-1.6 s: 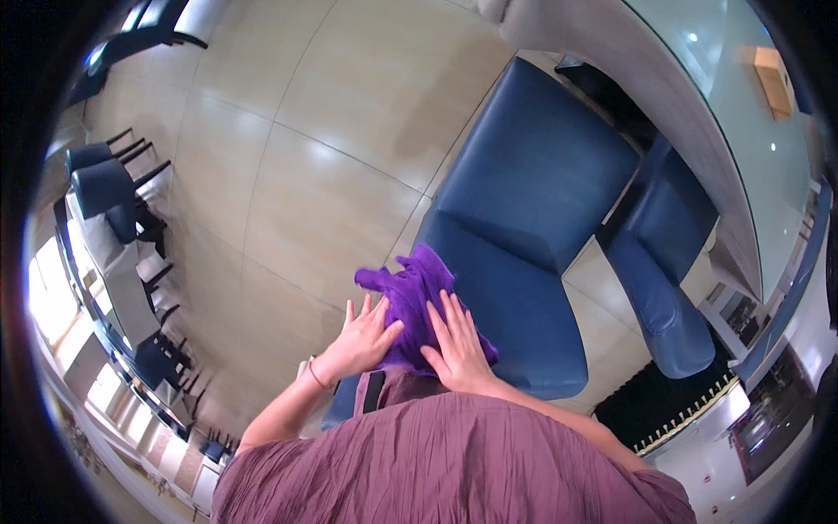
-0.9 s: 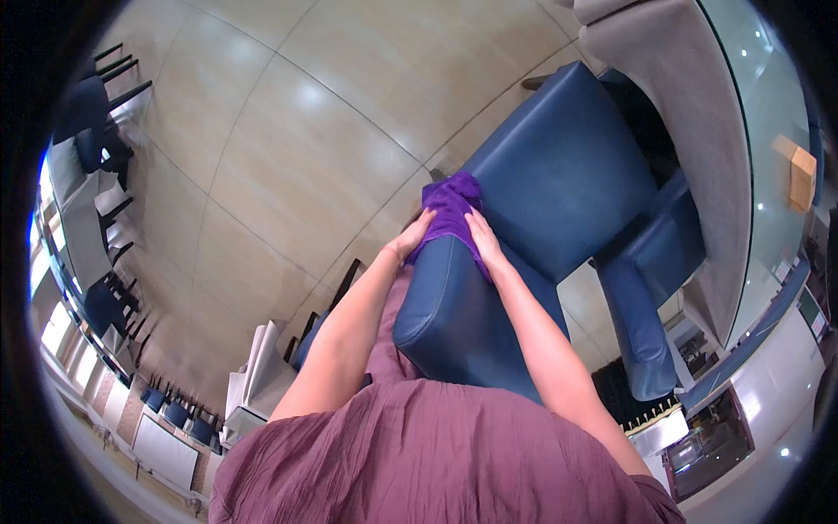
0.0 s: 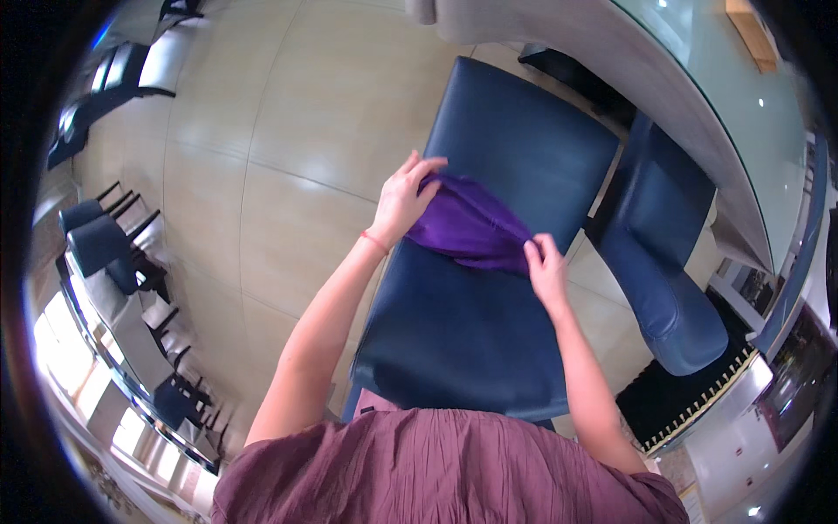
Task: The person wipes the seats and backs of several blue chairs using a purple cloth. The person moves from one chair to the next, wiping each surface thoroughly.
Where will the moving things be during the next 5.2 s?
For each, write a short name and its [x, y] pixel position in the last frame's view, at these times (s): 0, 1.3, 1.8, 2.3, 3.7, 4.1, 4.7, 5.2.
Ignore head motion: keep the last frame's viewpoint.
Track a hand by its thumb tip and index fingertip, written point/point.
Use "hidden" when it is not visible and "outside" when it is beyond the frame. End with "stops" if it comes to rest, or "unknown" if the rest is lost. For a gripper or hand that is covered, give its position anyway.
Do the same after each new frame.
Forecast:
purple cloth: [469, 227] [533, 135] [468, 192] [516, 116] [531, 235] [531, 307] [512, 344] [488, 276]
left hand: [436, 189]/[441, 167] [530, 129]/[532, 98] [448, 189]/[440, 154] [518, 109]/[519, 78] [546, 259]/[558, 240] [538, 301]/[536, 295] [526, 337]/[533, 318] [477, 281]/[479, 265]
right hand: [522, 246]/[532, 239] [560, 136]/[569, 119] [463, 195]/[463, 170] [542, 115]/[553, 96] [561, 245]/[548, 235] [546, 311]/[527, 297] [536, 326]/[522, 310] [499, 276]/[518, 271]

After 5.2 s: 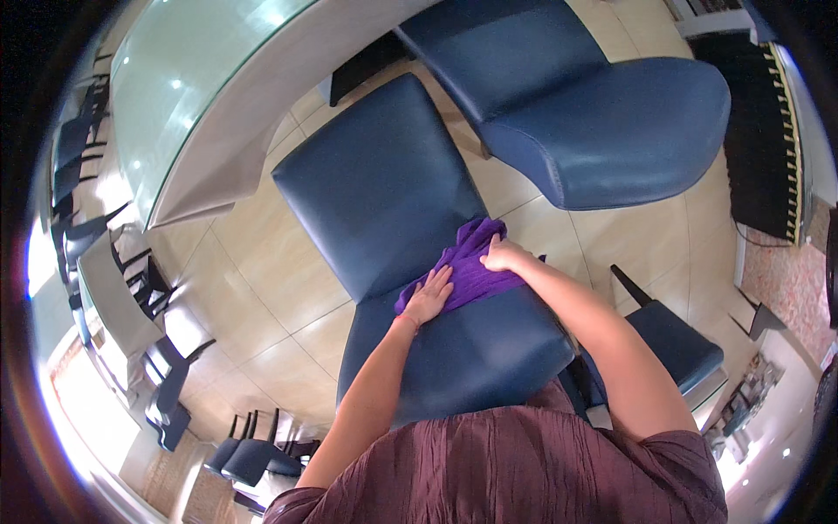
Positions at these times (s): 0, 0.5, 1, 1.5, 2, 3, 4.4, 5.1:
purple cloth: [466, 269] [423, 314] [481, 269] [399, 283] [359, 377] [324, 304] [324, 324] [442, 276]
left hand: [451, 286]/[450, 268] [426, 330]/[416, 312] [474, 285]/[469, 268] [371, 299]/[379, 289] [363, 396]/[371, 371] [329, 317]/[341, 290] [315, 303]/[308, 278] [438, 263]/[420, 244]
right hand: [476, 258]/[496, 236] [437, 335]/[437, 314] [483, 275]/[492, 257] [405, 294]/[406, 279] [363, 398]/[348, 377] [311, 310]/[319, 297] [363, 353]/[338, 363] [470, 271]/[449, 286]

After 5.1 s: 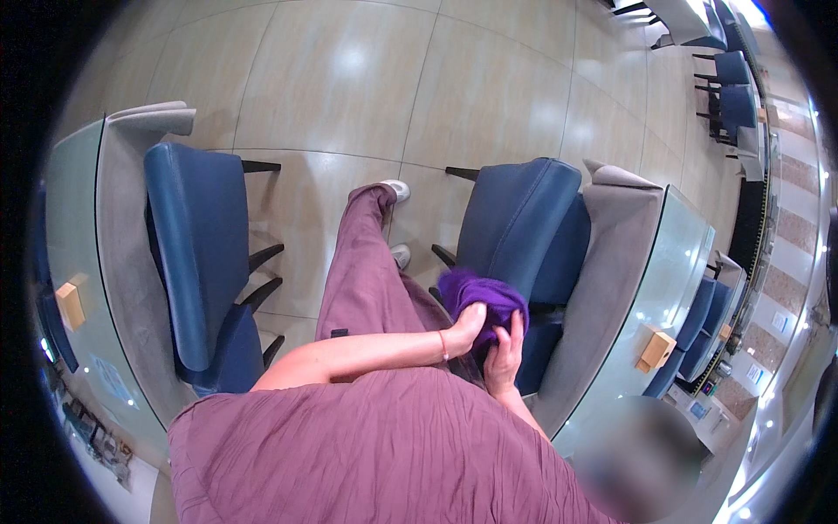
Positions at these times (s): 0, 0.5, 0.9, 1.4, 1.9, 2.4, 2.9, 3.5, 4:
purple cloth: [482, 301] [509, 192] [468, 290] [511, 237] [494, 319] [494, 312] [469, 297] [483, 312] [501, 330]
blue padded chair: [528, 242] [528, 242] [528, 242] [528, 242] [528, 242] [528, 242] [528, 242] [528, 242] [541, 263]
left hand: [484, 298]/[502, 296] [496, 180]/[511, 186] [463, 281]/[488, 289] [513, 243]/[516, 219] [487, 341]/[498, 324] [460, 323]/[487, 331] [475, 336]/[481, 333] [467, 311]/[501, 337] [480, 326]/[514, 349]
right hand: [496, 338]/[497, 325] [492, 238]/[496, 229] [479, 331]/[484, 322] [474, 312]/[485, 308] [457, 360]/[469, 358] [490, 324]/[488, 312] [476, 286]/[480, 277] [465, 326]/[469, 298] [498, 341]/[480, 327]

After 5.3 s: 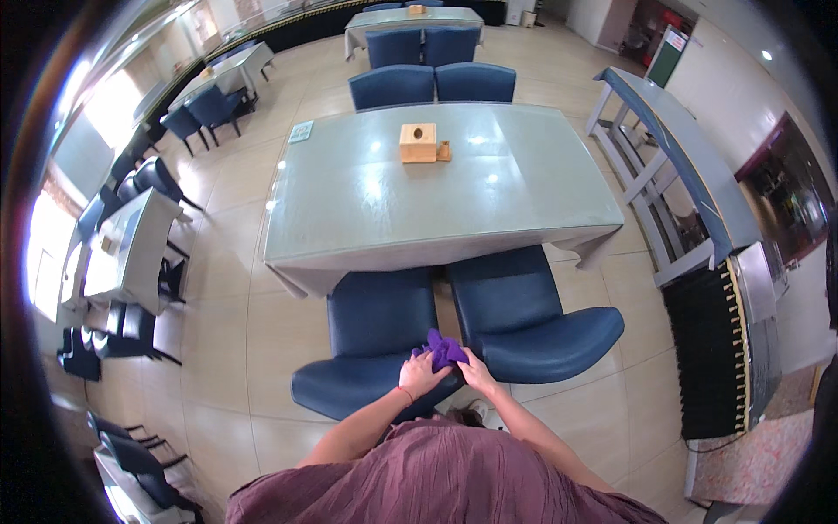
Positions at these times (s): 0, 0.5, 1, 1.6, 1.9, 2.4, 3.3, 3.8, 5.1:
purple cloth: [441, 350] [456, 361] [473, 362] [553, 357] [549, 351] [554, 351] [550, 353] [580, 351] [551, 382]
blue padded chair: [380, 347] [403, 349] stops
blue padded chair: [521, 321] [521, 321] [521, 321] [521, 321] [521, 321] [521, 321] [521, 321] [521, 321] [546, 359]
left hand: [450, 368]/[434, 352] [462, 375]/[451, 364] [442, 360]/[448, 347] [536, 337]/[540, 313] [537, 362]/[537, 337] [539, 369]/[544, 339] [534, 353]/[521, 348] [575, 355]/[567, 347] unknown
right hand: [456, 359]/[457, 347] [468, 376]/[472, 360] [504, 371]/[502, 364] [585, 354]/[598, 340] [560, 367]/[577, 346] [565, 367]/[580, 347] [541, 345]/[541, 343] [581, 342]/[577, 336] [566, 383]/[560, 378]

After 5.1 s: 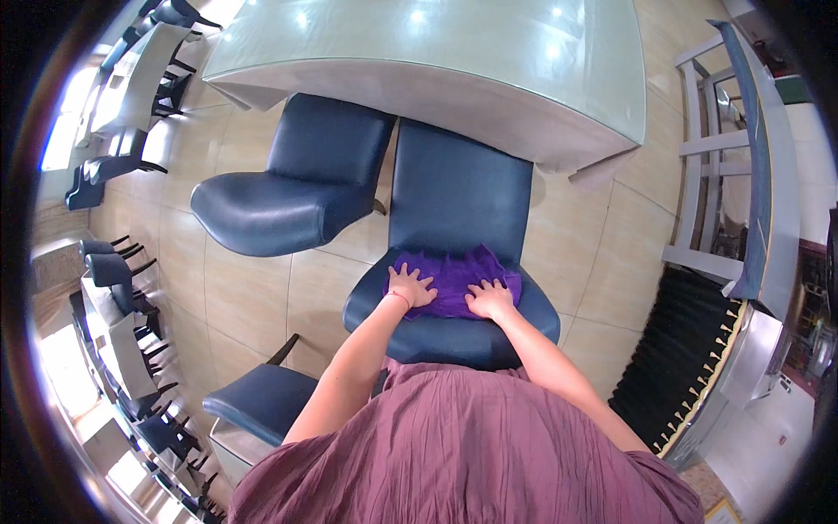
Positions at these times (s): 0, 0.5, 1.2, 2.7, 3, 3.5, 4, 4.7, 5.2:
purple cloth: [453, 282] [446, 314] [454, 304] [494, 175] [474, 222] [467, 165] [412, 221] [494, 180] [474, 249]
blue padded chair: [456, 252] [452, 274] stops
right hand: [466, 292]/[470, 282] [458, 332]/[463, 318] [502, 297]/[508, 297] [517, 171]/[519, 162] [475, 249]/[478, 230] [468, 179]/[473, 163] [414, 232]/[406, 218] [510, 195]/[513, 179] [494, 260]/[494, 244]

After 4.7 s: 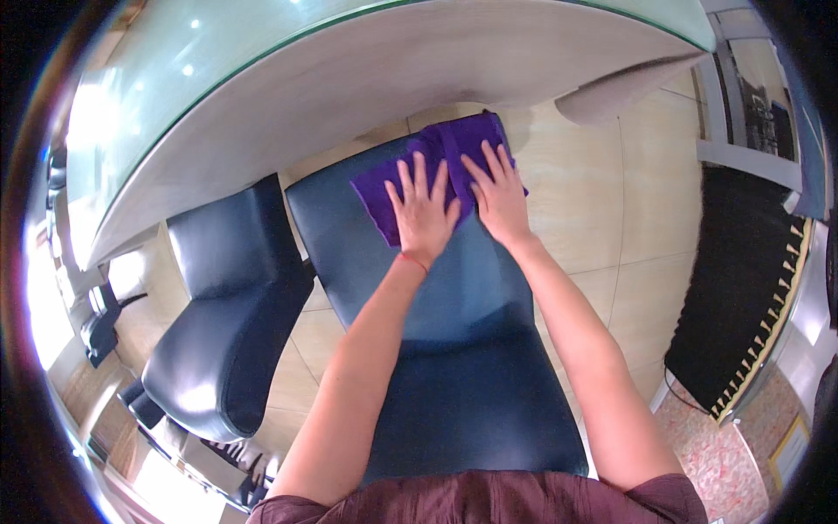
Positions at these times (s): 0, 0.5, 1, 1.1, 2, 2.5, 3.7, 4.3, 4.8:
purple cloth: [440, 174] [457, 279] [454, 164] [468, 192] [535, 426] [500, 354] [458, 357] [379, 449] [452, 449]
left hand: [455, 204]/[440, 165] [455, 322]/[459, 296] [497, 184]/[497, 151] [509, 217]/[508, 190] [497, 451]/[511, 428] [500, 369]/[498, 348] [449, 364]/[449, 347] [361, 458]/[364, 433] [463, 475]/[441, 463]
right hand: [474, 187]/[467, 160] [489, 287]/[479, 266] [491, 194]/[483, 183] [497, 236]/[491, 227] [554, 450]/[548, 427] [518, 366]/[521, 339] [468, 369]/[481, 342] [400, 465]/[378, 442] [518, 456]/[489, 451]

